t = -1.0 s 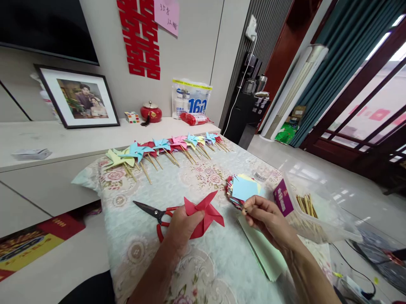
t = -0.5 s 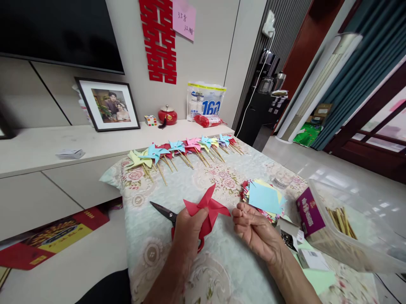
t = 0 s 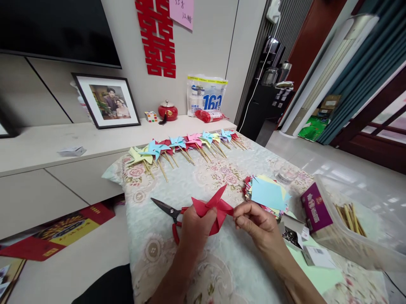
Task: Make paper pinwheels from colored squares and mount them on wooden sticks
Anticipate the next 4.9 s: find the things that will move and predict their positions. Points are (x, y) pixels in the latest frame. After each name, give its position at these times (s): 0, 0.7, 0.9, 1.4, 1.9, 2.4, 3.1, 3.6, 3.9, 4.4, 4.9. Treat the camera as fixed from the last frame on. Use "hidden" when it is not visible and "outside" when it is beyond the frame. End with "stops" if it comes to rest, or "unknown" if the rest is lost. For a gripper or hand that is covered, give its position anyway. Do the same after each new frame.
red paper pinwheel: (212, 209) (219, 215) stops

